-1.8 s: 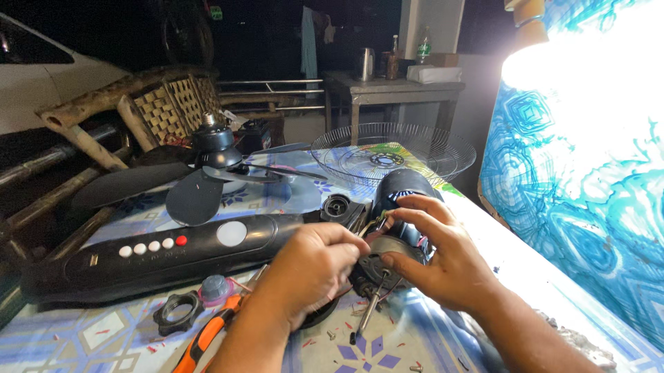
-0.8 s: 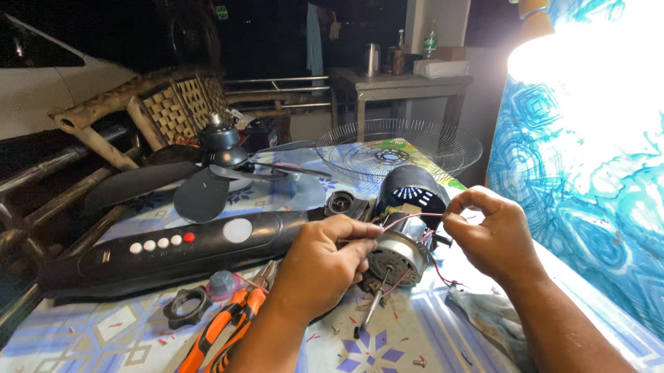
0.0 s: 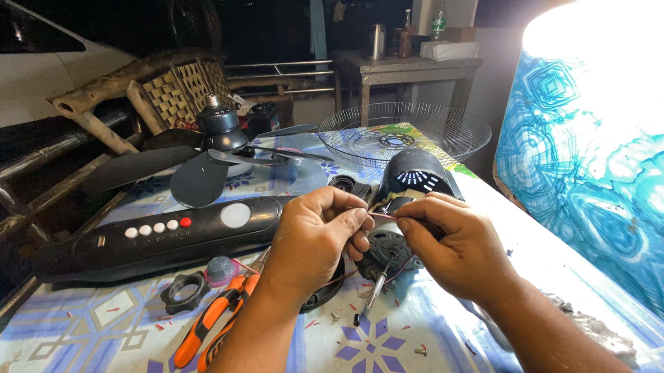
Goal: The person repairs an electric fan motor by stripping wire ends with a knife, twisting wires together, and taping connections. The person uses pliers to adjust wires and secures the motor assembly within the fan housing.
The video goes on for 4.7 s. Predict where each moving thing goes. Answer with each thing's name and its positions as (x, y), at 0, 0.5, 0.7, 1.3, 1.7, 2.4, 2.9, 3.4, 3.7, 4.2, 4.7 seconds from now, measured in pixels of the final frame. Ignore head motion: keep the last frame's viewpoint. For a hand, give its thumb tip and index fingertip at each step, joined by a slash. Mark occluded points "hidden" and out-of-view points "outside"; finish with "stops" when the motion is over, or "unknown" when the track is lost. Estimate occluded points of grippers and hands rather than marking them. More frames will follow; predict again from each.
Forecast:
thin red wire: (382, 216) (386, 216) (386, 219) (451, 311) (459, 317) (437, 293) (345, 328) (332, 331) (335, 323) (393, 220) (333, 340)
left hand: (361, 211)/(365, 212) (362, 207)/(362, 222) (359, 205)/(366, 210) (375, 220)/(383, 217) (375, 220)/(383, 216) (376, 213)/(386, 214) (389, 230)/(388, 228) (386, 219)/(388, 218) (379, 223)/(387, 236) (386, 224)/(387, 220) (385, 219)/(384, 220)
right hand: (405, 225)/(401, 220) (411, 227)/(406, 225) (411, 231)/(407, 231) (400, 236)/(392, 235) (399, 238)/(386, 238) (404, 232)/(398, 219) (409, 219)/(399, 215) (409, 220)/(401, 217) (414, 218)/(406, 210) (416, 209)/(405, 219) (407, 214)/(405, 226)

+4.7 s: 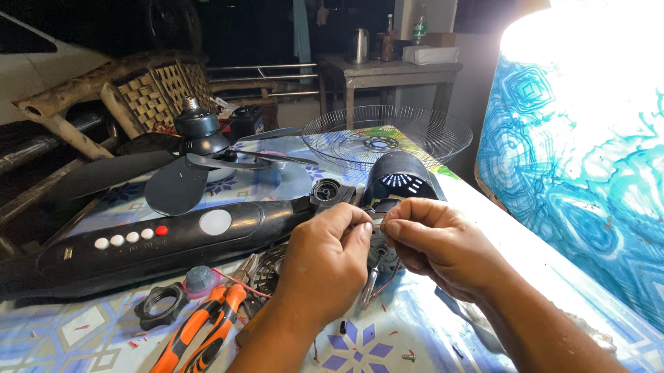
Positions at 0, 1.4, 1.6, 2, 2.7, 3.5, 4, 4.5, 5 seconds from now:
thin red wire: (315, 350) (323, 346) (323, 345) (327, 342) (364, 317) (375, 325) (364, 328) (374, 314) (381, 323)
left hand: (367, 223)/(367, 225) (375, 228)/(376, 234) (372, 230)/(375, 235) (375, 236)/(375, 236) (372, 230)/(375, 236) (378, 230)/(378, 235) (371, 233)/(373, 241) (367, 226)/(372, 230) (370, 227)/(370, 229)
right hand: (390, 218)/(388, 230) (386, 227)/(381, 229) (386, 226)/(383, 231) (383, 227)/(384, 241) (386, 224)/(382, 232) (386, 223)/(379, 230) (381, 228)/(379, 236) (383, 229)/(378, 225) (381, 232)/(376, 234)

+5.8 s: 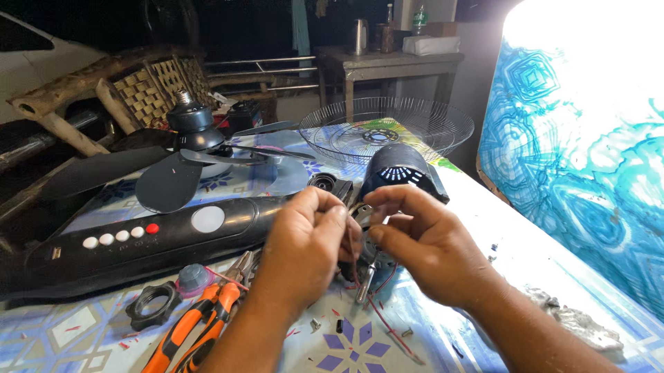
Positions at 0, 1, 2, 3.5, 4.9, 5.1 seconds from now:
thin red wire: (365, 292) (298, 326) (372, 216) stops
left hand: (341, 208)/(348, 214) (356, 216)/(361, 226) (362, 219)/(363, 222) (367, 223)/(367, 222) stops
right hand: (382, 235)/(370, 206) (386, 226)/(379, 219) (399, 203)/(387, 218) (401, 205)/(392, 209) (389, 222)/(387, 216) (388, 221)/(388, 219)

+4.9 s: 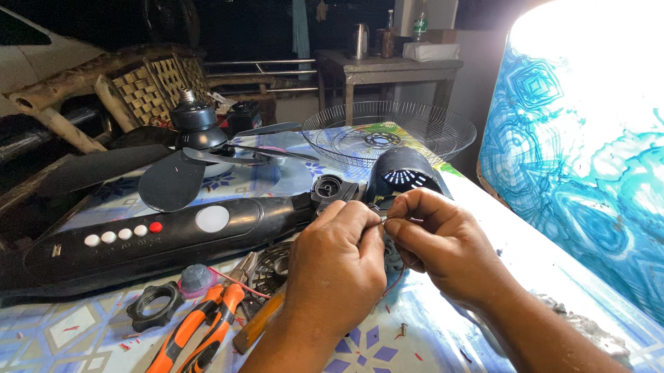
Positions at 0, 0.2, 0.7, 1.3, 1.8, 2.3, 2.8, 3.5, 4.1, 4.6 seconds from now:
thin red wire: (382, 220) (382, 220) (340, 334) (328, 343) (323, 347) (318, 350) (382, 222) (374, 228) (375, 225) (365, 234)
left hand: (378, 227)/(375, 224) (376, 223)/(375, 224) (377, 225)/(380, 228) (379, 226)/(382, 226) (382, 225)/(383, 228) (378, 225)/(378, 230) (381, 230)/(378, 231) (374, 231)/(366, 234) (373, 232)/(369, 235) (375, 238)/(372, 228)
right hand: (394, 225)/(392, 219) (393, 224)/(394, 222) (392, 224)/(390, 219) (400, 217)/(390, 214) (399, 219)/(390, 223) (399, 217)/(390, 219) (394, 218)/(389, 227) (393, 232)/(390, 234) (386, 236)/(382, 224) (387, 231)/(382, 231)

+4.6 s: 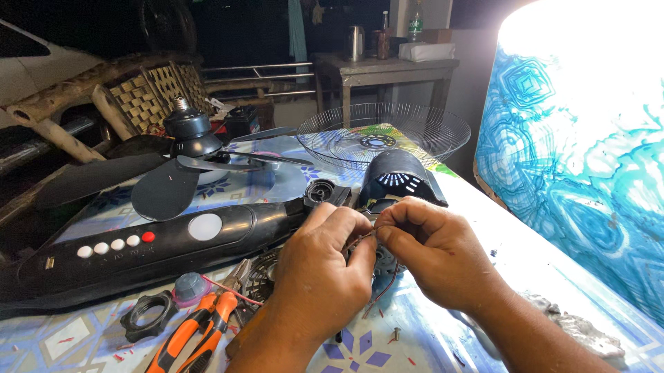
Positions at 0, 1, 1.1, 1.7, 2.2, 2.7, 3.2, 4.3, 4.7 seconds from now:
thin red wire: (361, 237) (364, 315) (364, 316) (363, 319) (362, 319) (361, 318) (358, 310) (311, 343) (326, 335)
left hand: (370, 241)/(367, 231) (358, 234)/(360, 240) (359, 227)/(363, 236) (363, 233)/(364, 234) (361, 231)/(364, 237) (369, 230)/(370, 234) (361, 226)/(365, 235) stops
right hand: (383, 233)/(378, 234) (377, 238)/(373, 230) (378, 235)/(374, 227) (373, 236)/(370, 237) (374, 233)/(374, 237) (382, 224)/(375, 226) (382, 224)/(375, 227) (382, 225)/(383, 221) (380, 228)/(375, 222)

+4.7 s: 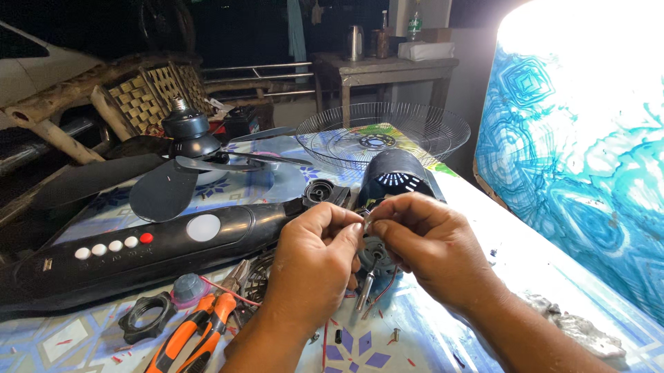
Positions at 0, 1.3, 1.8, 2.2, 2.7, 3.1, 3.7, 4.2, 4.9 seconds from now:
thin red wire: (325, 337) (291, 352) (339, 309) (317, 351) (336, 331) (318, 356) (332, 329) (311, 335) (296, 351)
left hand: (358, 228)/(364, 231) (364, 234)/(369, 241) (366, 241)/(371, 242) (364, 230)/(367, 238) (356, 226)/(361, 230) (370, 231)/(366, 225) (354, 218)/(356, 224) (375, 249)/(372, 262) (383, 247)/(385, 253)
right hand: (379, 229)/(373, 222) (388, 221)/(376, 210) (388, 225)/(380, 202) (382, 230)/(376, 202) (385, 224)/(382, 203) (382, 225)/(386, 195) (370, 239)/(364, 236) (382, 244)/(359, 229) (394, 226)/(385, 242)

